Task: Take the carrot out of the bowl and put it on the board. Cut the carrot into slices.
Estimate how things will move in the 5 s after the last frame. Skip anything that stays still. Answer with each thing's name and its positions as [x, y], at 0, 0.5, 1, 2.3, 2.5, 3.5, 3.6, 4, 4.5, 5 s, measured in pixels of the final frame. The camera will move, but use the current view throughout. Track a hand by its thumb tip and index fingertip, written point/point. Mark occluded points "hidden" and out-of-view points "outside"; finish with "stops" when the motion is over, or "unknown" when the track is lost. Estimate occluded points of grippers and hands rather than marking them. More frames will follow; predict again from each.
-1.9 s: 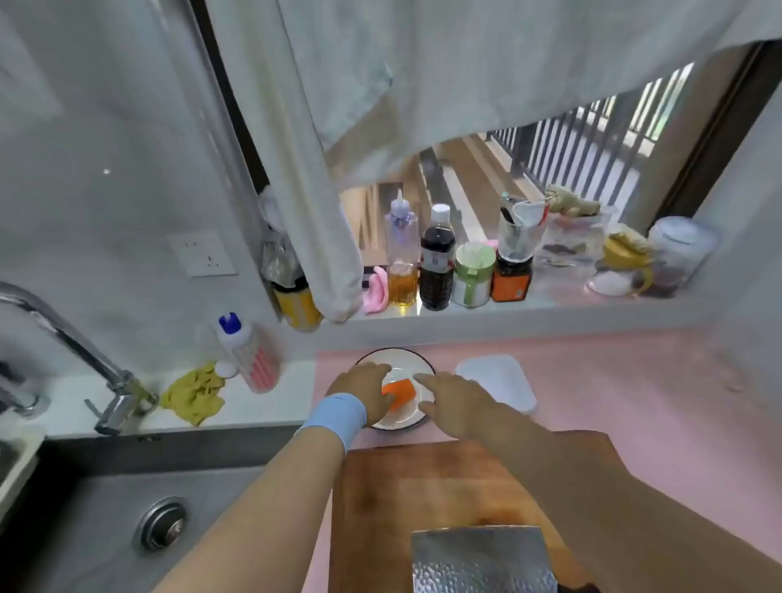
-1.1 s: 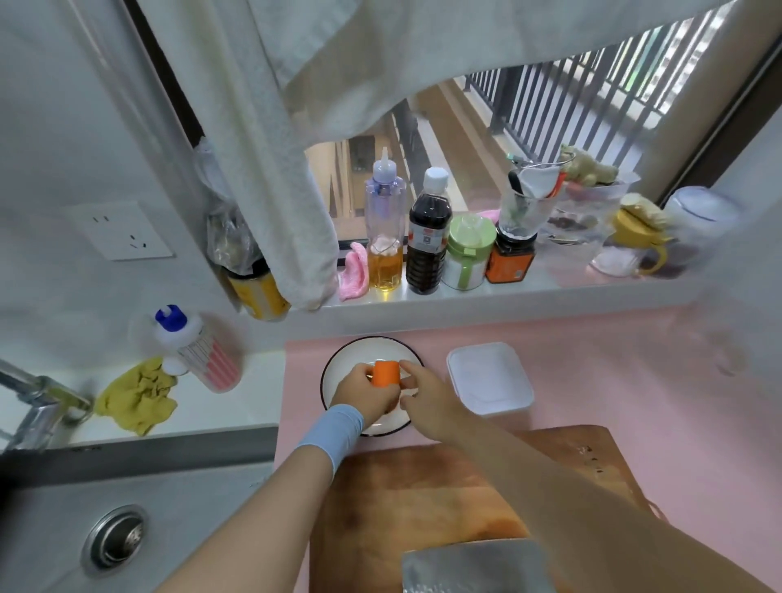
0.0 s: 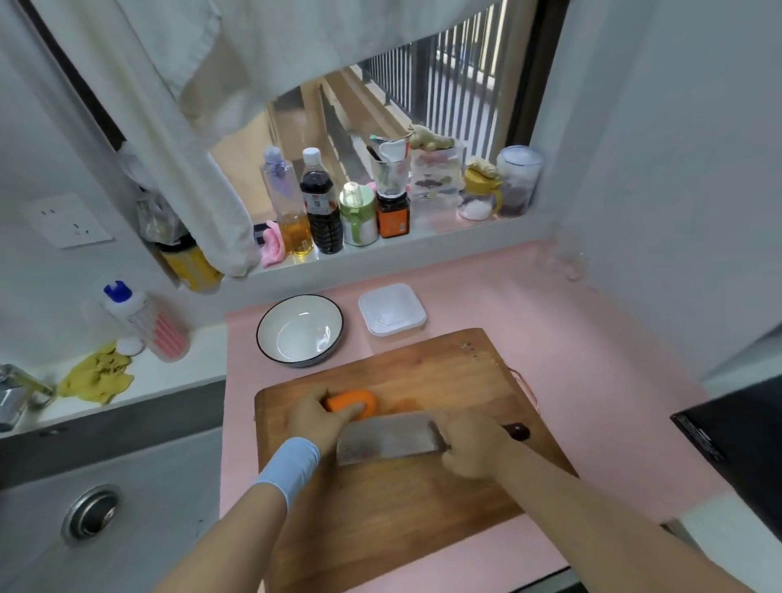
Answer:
orange carrot piece: [351, 403] [351, 418] [373, 430] stops
steel cleaver: [393, 438] [399, 394] [377, 401] [363, 411] [364, 411] [375, 398] [380, 400] [378, 402] [373, 402] [385, 378]
left hand: [366, 406]/[347, 398] [366, 425]/[346, 414] [374, 444]/[366, 429] [376, 431]/[370, 418] [376, 432]/[370, 418] [375, 433]/[371, 417] [375, 433]/[371, 417] [375, 433]/[370, 417] [375, 433]/[371, 416] [382, 439]/[373, 414]
right hand: [449, 451]/[431, 417] [424, 413]/[420, 426] [414, 415]/[408, 426] [410, 430]/[394, 412] [414, 432]/[398, 414] [410, 423]/[413, 432] [414, 423]/[416, 432] [411, 427]/[414, 436] [402, 430]/[405, 446] [418, 396]/[431, 422]

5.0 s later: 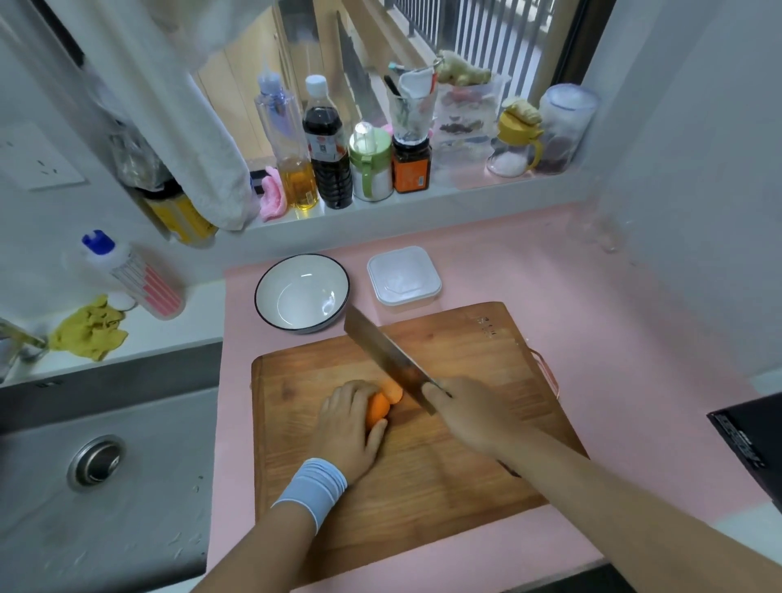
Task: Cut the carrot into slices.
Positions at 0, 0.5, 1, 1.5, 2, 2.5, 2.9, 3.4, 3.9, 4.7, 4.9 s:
orange carrot piece: [378, 408] [398, 392] [367, 419] [367, 419] [367, 419] [379, 405] [412, 404] [423, 394] [425, 393] [419, 398] [420, 397]
steel cleaver: [391, 357] [420, 352] [406, 347] [414, 354] [414, 354] [406, 349] [425, 352] [434, 347] [425, 357] [409, 369] [411, 372]
carrot stem end: [392, 391] [390, 385] [387, 379] [303, 358] [294, 358] [287, 369] stops
left hand: [384, 422]/[376, 395] [406, 397]/[391, 372] [383, 374]/[379, 374] [294, 364]/[294, 360] [283, 364]/[291, 352] [387, 428]/[371, 383] [426, 421]/[409, 393] [427, 413]/[413, 370] [426, 411]/[421, 397] [420, 411]/[410, 402] [421, 411]/[411, 402]
right hand: [427, 383]/[440, 413] [457, 390]/[449, 363] [428, 377]/[420, 356] [309, 363]/[297, 359] [298, 368]/[289, 351] [438, 382]/[426, 365] [469, 392]/[462, 352] [469, 377]/[459, 357] [467, 391]/[474, 409] [459, 402]/[466, 423] [459, 408]/[461, 422]

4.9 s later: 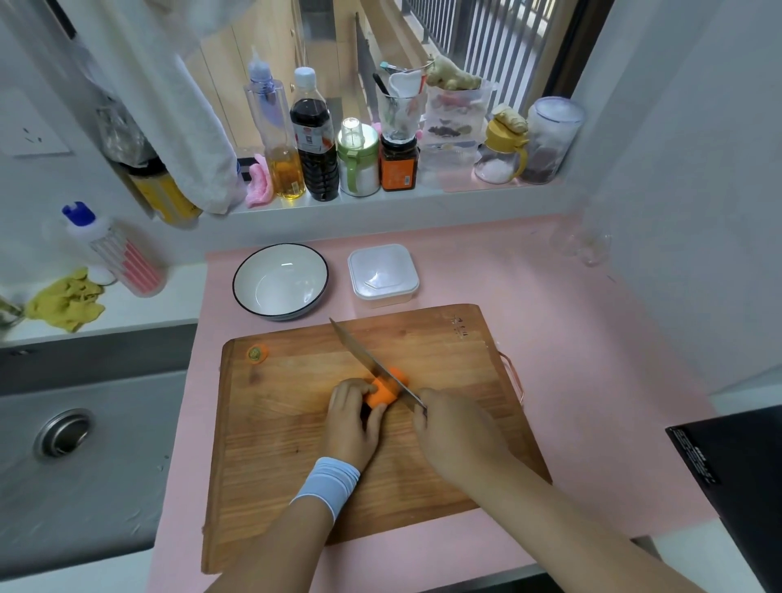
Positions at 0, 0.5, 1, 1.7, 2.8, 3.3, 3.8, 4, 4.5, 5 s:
orange carrot piece: [384, 390] [384, 392] [378, 395] [377, 394] [365, 395] [333, 387] [310, 366] stops
steel cleaver: [373, 363] [373, 361] [368, 359] [372, 363] [364, 358] [334, 337] [390, 298] [411, 306] [411, 338] [403, 343]
round carrot chunk: hidden hidden hidden [395, 369] [395, 369] [395, 369] [395, 369] [409, 364] [400, 377] [394, 389]
left hand: [382, 403]/[373, 394] [381, 403]/[374, 393] [381, 402]/[374, 390] [381, 403]/[373, 390] [375, 407]/[363, 378] [341, 399]/[327, 379] [395, 372]/[381, 335] [421, 377]/[409, 340] [400, 392]/[399, 363] [396, 406]/[398, 374]
right hand: [414, 401]/[415, 414] [414, 400]/[413, 404] [408, 398]/[411, 403] [407, 402]/[408, 414] [402, 385]/[411, 412] [375, 374]/[379, 395] [433, 339]/[429, 356] [446, 345]/[439, 331] [439, 376]/[434, 351] [436, 388]/[422, 365]

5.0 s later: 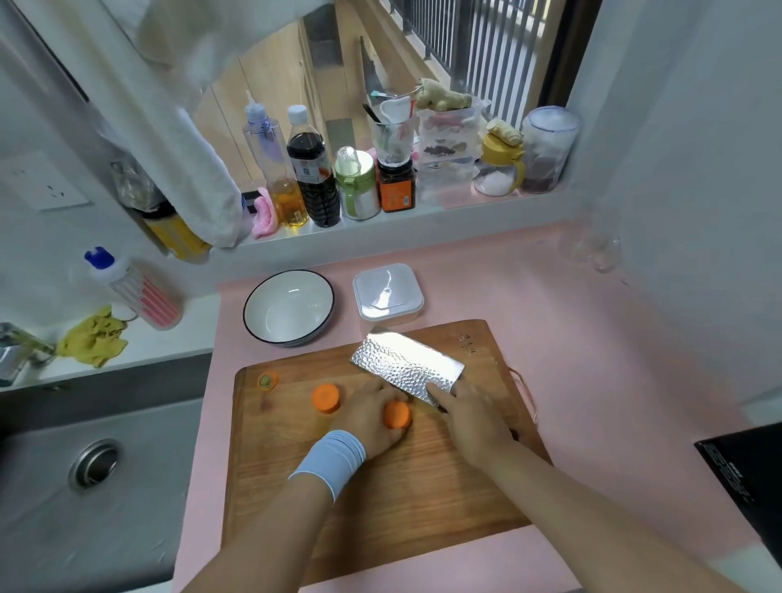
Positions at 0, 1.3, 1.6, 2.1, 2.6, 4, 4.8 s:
steel cleaver: [408, 364] [397, 365] [397, 365] [398, 366] [405, 368] [376, 392] [379, 393]
round carrot chunk: [396, 415] [378, 416] [376, 425] [379, 424] [393, 415] [395, 410] [398, 408]
left hand: [404, 429]/[406, 396] [387, 419]/[387, 404] [370, 426]/[374, 404] [392, 435]/[393, 406] [396, 429]/[395, 422] [396, 422]/[399, 414] [396, 423]/[398, 418]
right hand: [444, 409]/[430, 385] [384, 430]/[392, 402] [384, 436]/[386, 409] [419, 419]/[409, 389] [445, 410]/[437, 366] [418, 433]/[407, 410] [421, 426]/[413, 431]

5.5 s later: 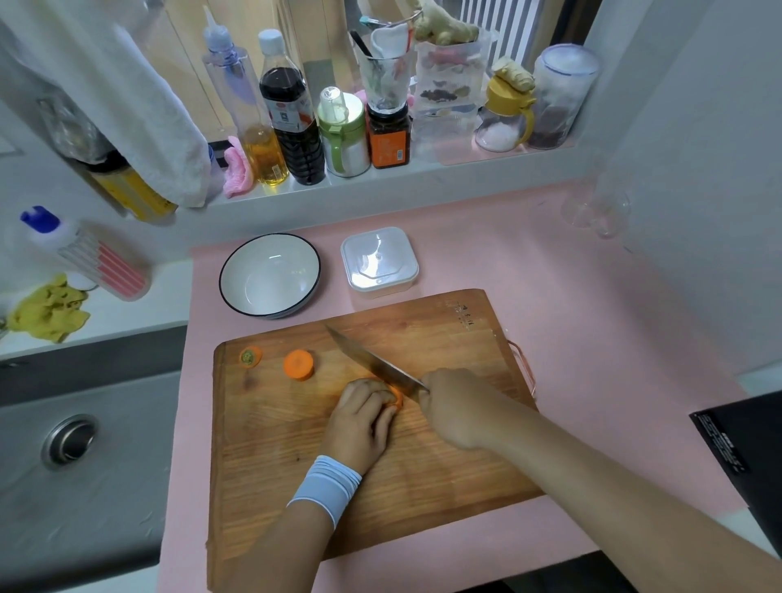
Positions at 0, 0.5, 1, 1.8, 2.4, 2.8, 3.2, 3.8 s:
steel cleaver: [375, 363] [376, 364] [372, 364] [377, 375] [378, 384] [379, 373] [378, 368] [374, 368]
right hand: [428, 391]/[433, 403] [427, 396]/[430, 413] [415, 401]/[416, 417] [420, 405]/[414, 415] [427, 417]/[420, 420] [432, 409]/[441, 431] [425, 401]/[434, 422] [427, 401]/[427, 418]

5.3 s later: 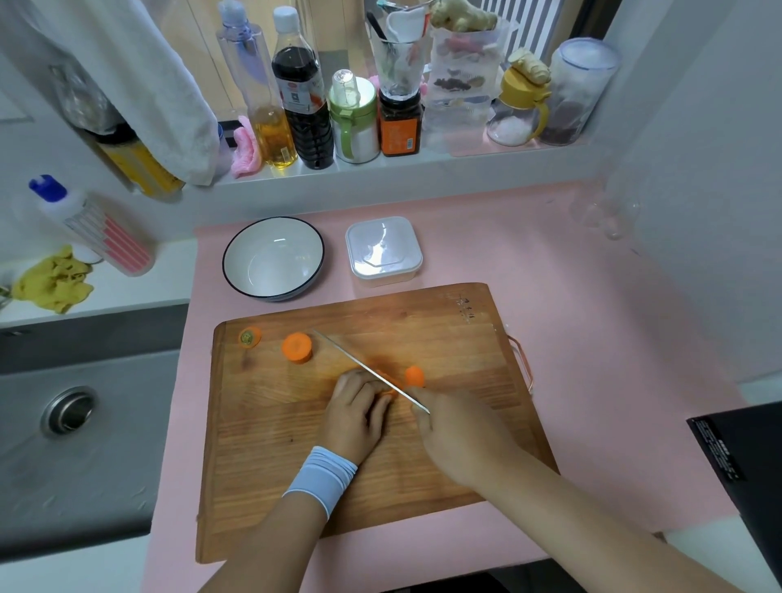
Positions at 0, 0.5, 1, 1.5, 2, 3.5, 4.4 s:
right hand: [416, 403]/[405, 400] [426, 403]/[426, 421] [419, 396]/[426, 414] [415, 397]/[423, 416] [420, 402]/[426, 423] [414, 410]/[411, 422] [423, 399]/[430, 409]

